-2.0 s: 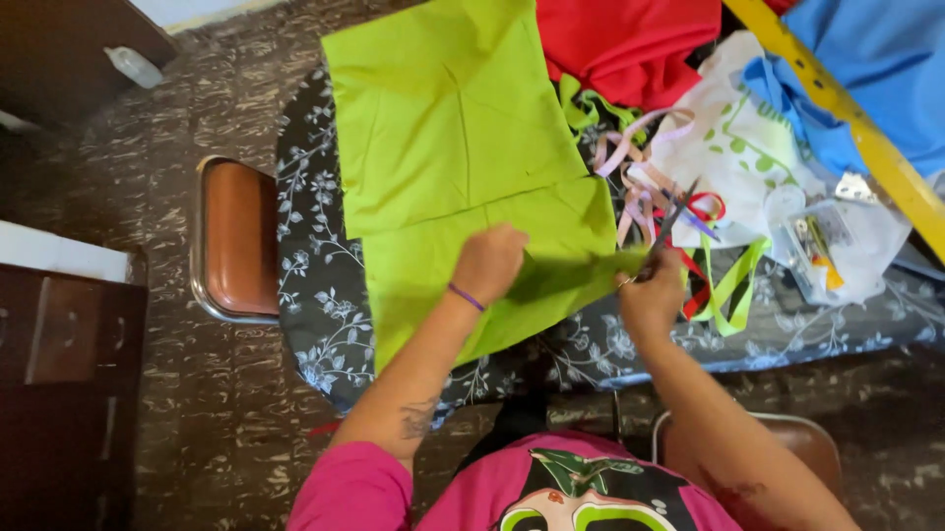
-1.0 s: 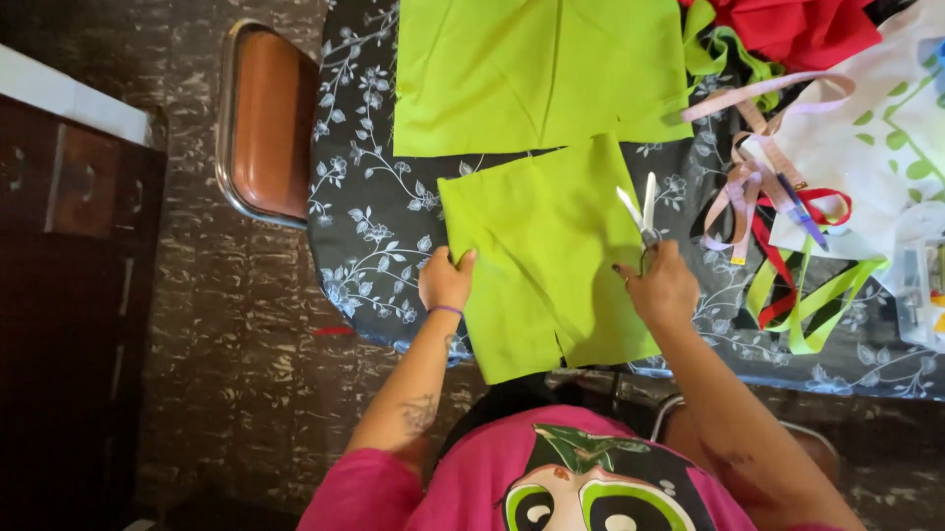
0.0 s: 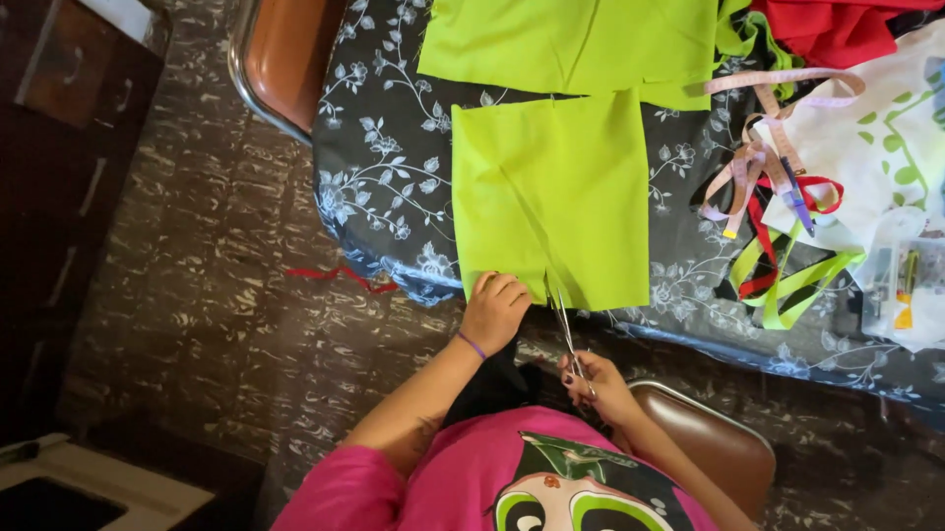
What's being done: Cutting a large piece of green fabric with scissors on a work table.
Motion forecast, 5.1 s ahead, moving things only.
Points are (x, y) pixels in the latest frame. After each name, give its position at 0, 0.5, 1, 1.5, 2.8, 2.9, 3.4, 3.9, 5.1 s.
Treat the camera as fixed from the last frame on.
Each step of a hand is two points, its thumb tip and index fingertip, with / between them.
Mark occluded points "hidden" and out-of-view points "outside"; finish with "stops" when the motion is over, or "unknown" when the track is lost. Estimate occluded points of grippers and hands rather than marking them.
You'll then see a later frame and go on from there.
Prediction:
metal scissors: (570, 342) (566, 328) (555, 301) (556, 296) (555, 274) (555, 270) (557, 269) (556, 266) (556, 241)
left hand: (530, 295)/(528, 299) (526, 309)/(527, 312) (523, 308)/(524, 314) stops
right hand: (561, 377)/(561, 367) (556, 362)/(555, 354) (541, 325)/(542, 327) (544, 327)/(548, 330) (544, 302)/(553, 317) (544, 295)/(554, 314) (544, 296)/(554, 309) (540, 296)/(550, 303) (538, 267)/(548, 278)

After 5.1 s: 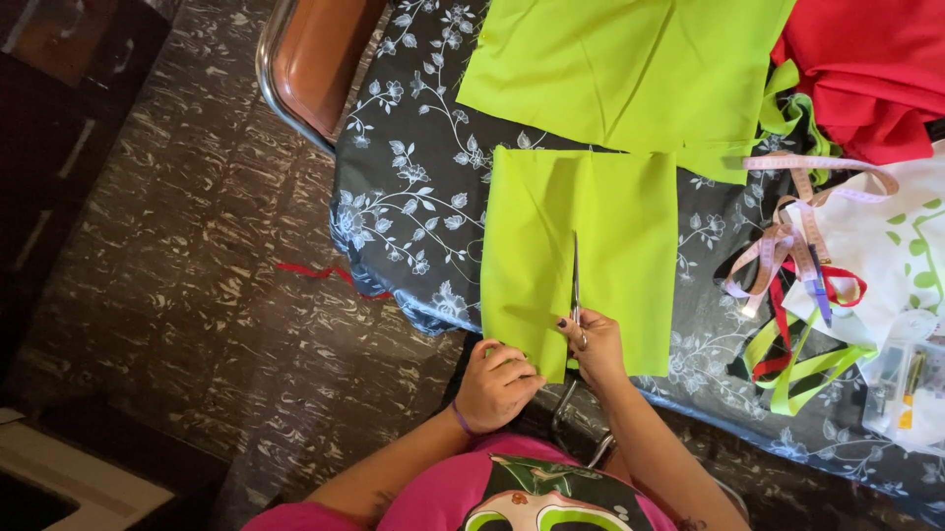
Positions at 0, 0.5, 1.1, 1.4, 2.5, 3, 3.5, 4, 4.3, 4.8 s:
metal scissors: (576, 292) (577, 273) (577, 273) (581, 280) (582, 261) (580, 260) (582, 255) (587, 236) (587, 236) (593, 223)
smaller lime green fabric piece: (579, 263) (579, 263) (581, 258) (581, 258) (592, 251) (592, 249) (593, 244) stops
left hand: (545, 377)/(544, 382) (546, 381)/(539, 391) (551, 373)/(545, 353) (569, 218)/(569, 189) (573, 189)/(605, 177) (573, 187)/(606, 173) (576, 185)/(609, 171) (581, 185)/(616, 169) (582, 182)/(617, 167) (589, 179)/(623, 165)
right hand: (555, 316)/(563, 328) (565, 294)/(581, 315) (560, 299)/(566, 304) (560, 308)/(565, 311) (561, 295)/(562, 295) (553, 292)/(559, 294) (554, 290)/(561, 288) (559, 270)/(564, 269) (554, 271)/(564, 271) (565, 262)/(570, 259)

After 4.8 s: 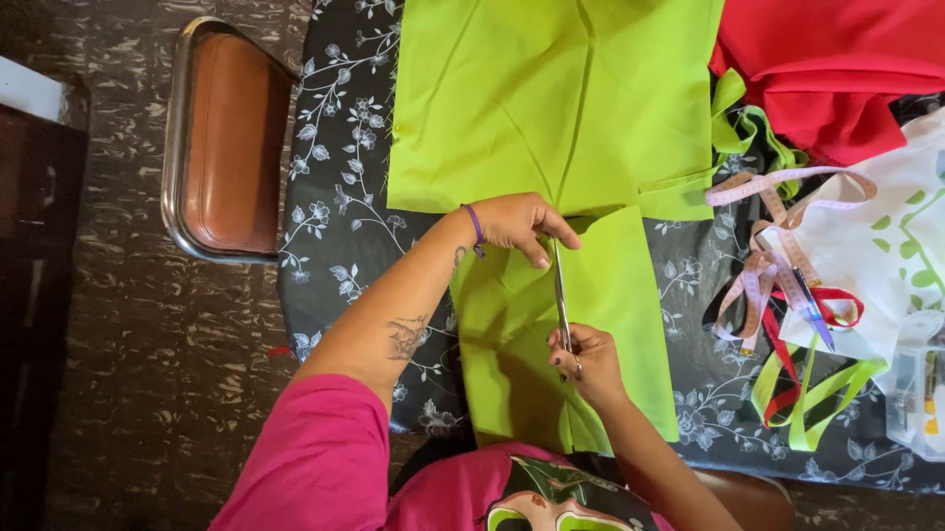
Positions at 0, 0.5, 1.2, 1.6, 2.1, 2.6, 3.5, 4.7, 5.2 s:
metal scissors: (563, 307) (565, 310) (723, 366) (728, 385) (734, 412) stops
smaller lime green fabric piece: (565, 327) (565, 330) (629, 422) hidden (598, 336) (594, 344) (577, 218) (892, 375) (898, 383)
left hand: (545, 272)/(578, 244) (548, 275)/(578, 244) (711, 274)/(755, 274) unknown
right hand: (544, 356)/(549, 344) (546, 357)/(555, 352) (694, 388)/(700, 370) (701, 366)/(685, 342) (737, 343)/(740, 337) (668, 254)/(679, 243) (688, 351)/(687, 342) outside unknown

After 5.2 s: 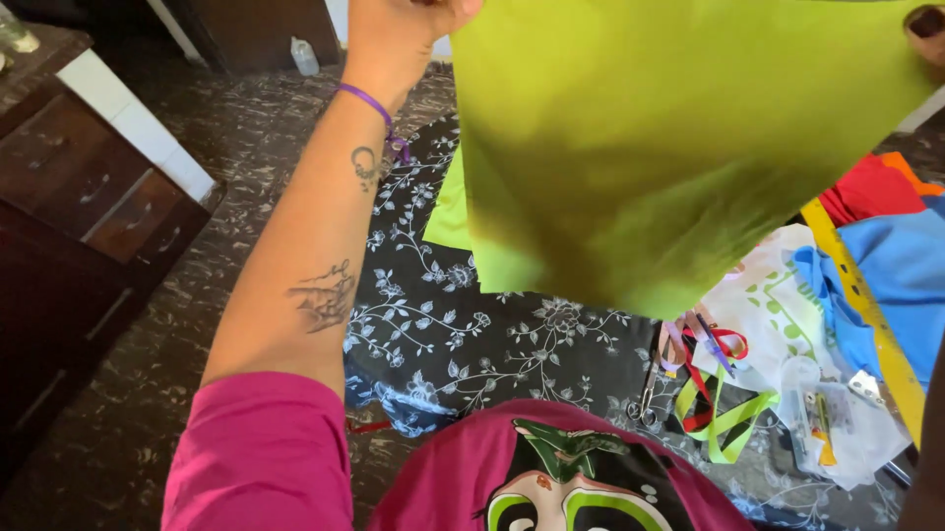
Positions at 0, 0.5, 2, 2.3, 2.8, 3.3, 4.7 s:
smaller lime green fabric piece: (617, 173) (637, 199) (570, 314) (567, 310) (560, 313) (658, 347) (873, 365)

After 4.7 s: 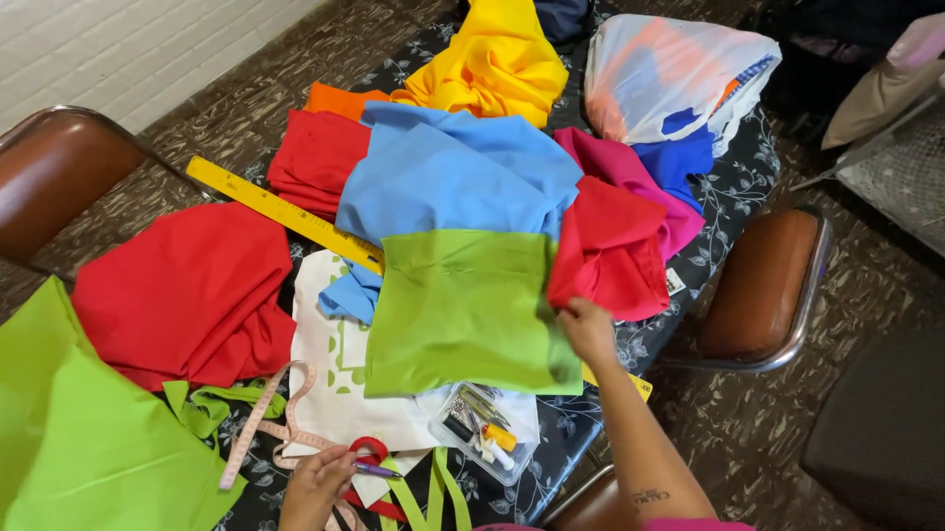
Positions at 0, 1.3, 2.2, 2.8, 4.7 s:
left hand: (352, 452)/(349, 450) outside outside/(369, 524) (410, 466)/(401, 467) (417, 477)/(410, 470)
right hand: (564, 313)/(569, 318) (559, 448)/(577, 399) (675, 223)/(695, 206) (666, 194)/(690, 188) (632, 169)/(625, 161)

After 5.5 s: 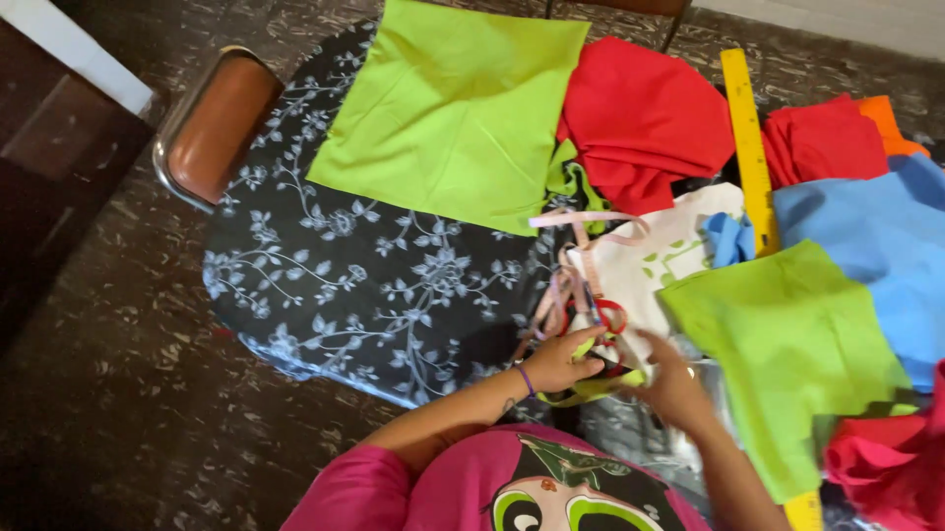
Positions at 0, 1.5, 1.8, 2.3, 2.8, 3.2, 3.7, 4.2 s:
large lime green fabric piece: (450, 112) (449, 131) (428, 167) (421, 174) (416, 169) (408, 181) (397, 185) (392, 185)
looped lime green fabric strip: (594, 381) (574, 386) stops
left hand: (600, 366)/(603, 329) (306, 188)/(301, 194) (271, 239)/(268, 244) (267, 254)/(261, 250) (263, 251)/(261, 250) (244, 269)/(239, 269) (241, 265)/(231, 255) (339, 307)/(344, 266)
right hand: (620, 384)/(636, 329) (520, 268)/(527, 272) (500, 325)/(504, 332) (488, 345)/(507, 332) (489, 323)/(490, 329) (465, 352)/(473, 361) (428, 335)/(459, 325) (428, 292)/(470, 273)

